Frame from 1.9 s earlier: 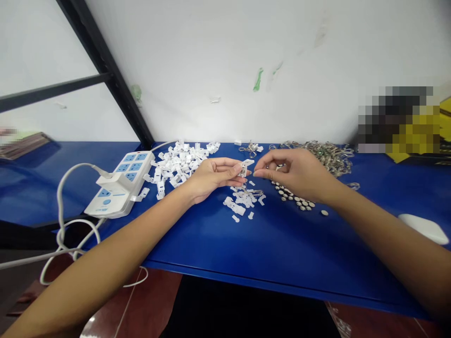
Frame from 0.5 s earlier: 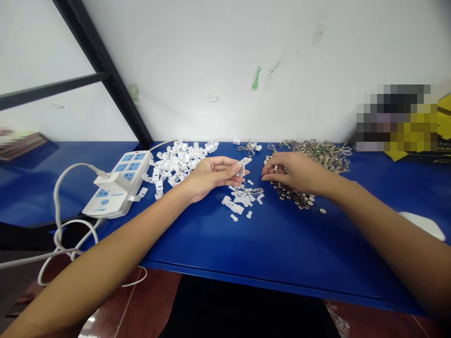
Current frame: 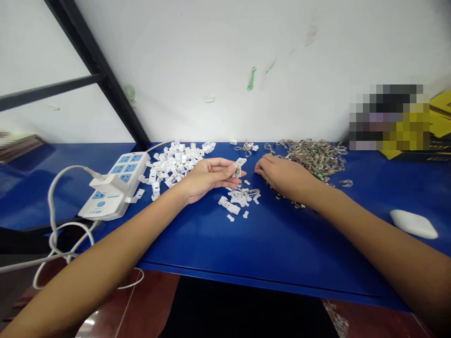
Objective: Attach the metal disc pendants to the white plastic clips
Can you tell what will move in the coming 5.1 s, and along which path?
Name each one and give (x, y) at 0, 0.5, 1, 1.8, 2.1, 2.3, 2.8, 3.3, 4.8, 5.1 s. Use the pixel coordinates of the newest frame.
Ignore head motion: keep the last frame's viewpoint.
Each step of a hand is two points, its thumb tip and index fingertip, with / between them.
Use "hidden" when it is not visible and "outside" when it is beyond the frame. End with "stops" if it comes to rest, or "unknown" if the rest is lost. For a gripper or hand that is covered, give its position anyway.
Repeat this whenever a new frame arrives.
small white plastic tab: (256, 200) (256, 200) (256, 200) (256, 200) (256, 200) (256, 200) (256, 200) (256, 200) (243, 170) (241, 171)
right hand: (258, 171)/(260, 174) (250, 164)/(248, 167) (248, 168)/(243, 171) (247, 175)/(237, 163) (243, 177)/(239, 163) (244, 176)/(238, 166) (246, 176)/(238, 163) (258, 201)/(260, 198) (248, 165)/(248, 169) (248, 168)/(246, 172)

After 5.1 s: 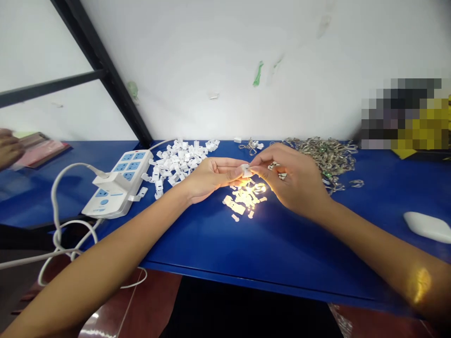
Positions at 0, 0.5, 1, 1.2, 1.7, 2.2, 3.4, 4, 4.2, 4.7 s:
white plastic clip with clasp: (246, 171) (242, 164) (250, 165) (290, 126) (249, 137) (259, 145) stops
white plastic clip: hidden hidden hidden hidden hidden hidden (226, 158) (224, 165) (226, 160) (233, 152)
left hand: (247, 171)/(252, 165) (241, 161)/(245, 158) (245, 163)/(249, 162) (233, 150)/(234, 154) (205, 145)/(205, 149) (209, 163)/(206, 161) (229, 159)/(226, 163) (233, 151)/(235, 159) (237, 159)/(234, 161) (235, 154)/(237, 163)
right hand: (255, 166)/(253, 171) (257, 172)/(239, 165) (254, 171)/(246, 161) (283, 137)/(284, 123) (235, 141)/(240, 137) (266, 159)/(263, 159) (271, 167)/(266, 173) (295, 147)/(288, 152) (315, 138)/(311, 142) (318, 145)/(323, 149)

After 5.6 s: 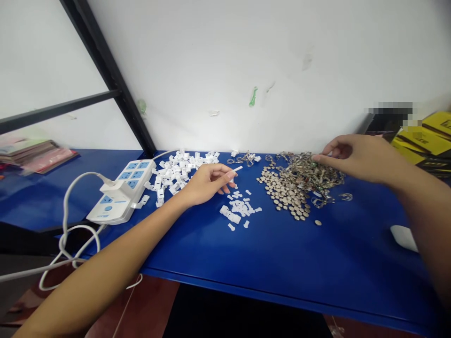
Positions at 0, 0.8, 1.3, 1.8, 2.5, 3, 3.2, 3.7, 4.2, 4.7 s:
white plastic clip: (235, 171) (235, 169) (236, 171) (235, 170) (235, 167) (252, 176) stops
metal keychain clasp: hidden hidden hidden (317, 147) (335, 128) (251, 189) (251, 190) (253, 189) stops
left hand: (237, 174)/(238, 179) (236, 172)/(238, 177) (237, 173)/(238, 179) (237, 172)/(238, 179) (236, 171)/(237, 176) (251, 181)/(253, 184) (250, 181)/(252, 184) (253, 184)/(248, 179) (256, 188)/(246, 179) (256, 190)/(245, 181)
right hand: (314, 160)/(327, 159) (314, 153)/(323, 155) (324, 139)/(330, 142) (320, 145)/(325, 147) (332, 130)/(336, 132) (251, 191)/(255, 194) (252, 185)/(254, 191) (255, 177)/(257, 183) stops

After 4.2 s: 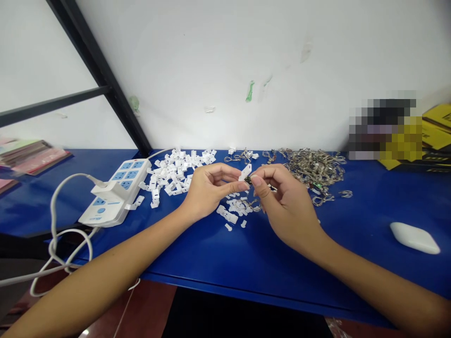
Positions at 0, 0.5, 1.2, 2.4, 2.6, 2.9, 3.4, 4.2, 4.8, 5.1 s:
metal keychain clasp: (252, 188) (252, 188) (251, 188) (233, 192) (232, 193) (231, 193) (232, 194) (229, 198) (227, 196) hidden
left hand: (252, 187)/(242, 178) (252, 189)/(241, 180) (252, 185)/(243, 178) (236, 175)/(237, 179) (237, 176)/(239, 179) (235, 175)/(237, 178) (239, 179)/(241, 181) stops
right hand: (255, 177)/(253, 184) (255, 177)/(254, 183) (253, 177)/(252, 184) (245, 204)/(244, 206) (241, 208)/(242, 210) (275, 174)/(277, 176) (269, 176)/(274, 180) (250, 182)/(251, 184) (255, 182)/(245, 181) (266, 175)/(265, 179)

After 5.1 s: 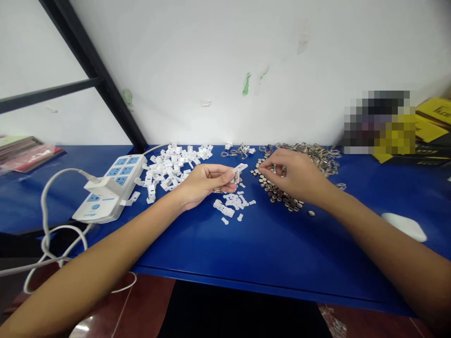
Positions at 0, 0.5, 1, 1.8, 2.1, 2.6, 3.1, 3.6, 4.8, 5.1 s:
white plastic clip: (239, 172) (239, 172) (240, 173) (238, 171) (238, 171) (241, 171) (241, 172) (229, 160) (237, 173) (237, 176)
metal keychain clasp: hidden hidden hidden hidden hidden (224, 197) (225, 198) (222, 190) (236, 195) (232, 195)
left hand: (237, 174)/(239, 176) (237, 175)/(239, 177) (240, 176)/(241, 178) (236, 174)/(238, 176) (236, 174)/(238, 177) (241, 177)/(241, 179) (239, 175)/(240, 179) (232, 166)/(233, 167) (239, 176)/(243, 174) (239, 179)/(242, 175)
right hand: (262, 169)/(261, 174) (258, 180)/(261, 183) (246, 178)/(239, 179) (259, 189)/(265, 188) (259, 185)/(268, 189) (248, 175)/(245, 177) (248, 178)/(241, 180) (252, 177)/(248, 180) (250, 184)/(251, 191) (251, 205)/(252, 202)

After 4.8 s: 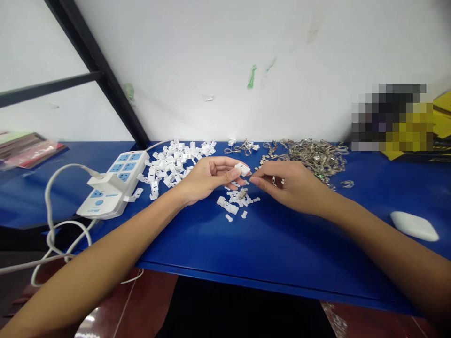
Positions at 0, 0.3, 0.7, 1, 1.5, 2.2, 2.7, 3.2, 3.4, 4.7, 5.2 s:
white plastic clip: (242, 169) (242, 172) (240, 170) (238, 167) (238, 170) (246, 179) (246, 184) (245, 182) (246, 176) (244, 177) (246, 182)
metal keychain clasp: (241, 192) (236, 191) hidden hidden hidden hidden hidden (230, 197) stops
small white plastic tab: (245, 214) (245, 214) (245, 214) (244, 214) (246, 198) (249, 173) (247, 178) hidden hidden hidden hidden
left hand: (245, 172)/(248, 170) (244, 175)/(247, 171) (243, 172)/(245, 171) (241, 167)/(243, 169) (241, 171)/(243, 171) (245, 182)/(253, 172) (248, 185)/(253, 177) (247, 182)/(254, 176) (246, 177)/(254, 172) (247, 176)/(253, 174) (249, 181)/(256, 173)
right hand: (255, 180)/(255, 187) (256, 202)/(256, 198) (258, 195)/(260, 201) (243, 252)/(240, 221) (263, 316)/(234, 293) (255, 174)/(251, 175) (254, 178)/(251, 179) (252, 179)/(249, 180) (258, 179)/(248, 171) (262, 184)/(242, 174) (250, 190)/(246, 177)

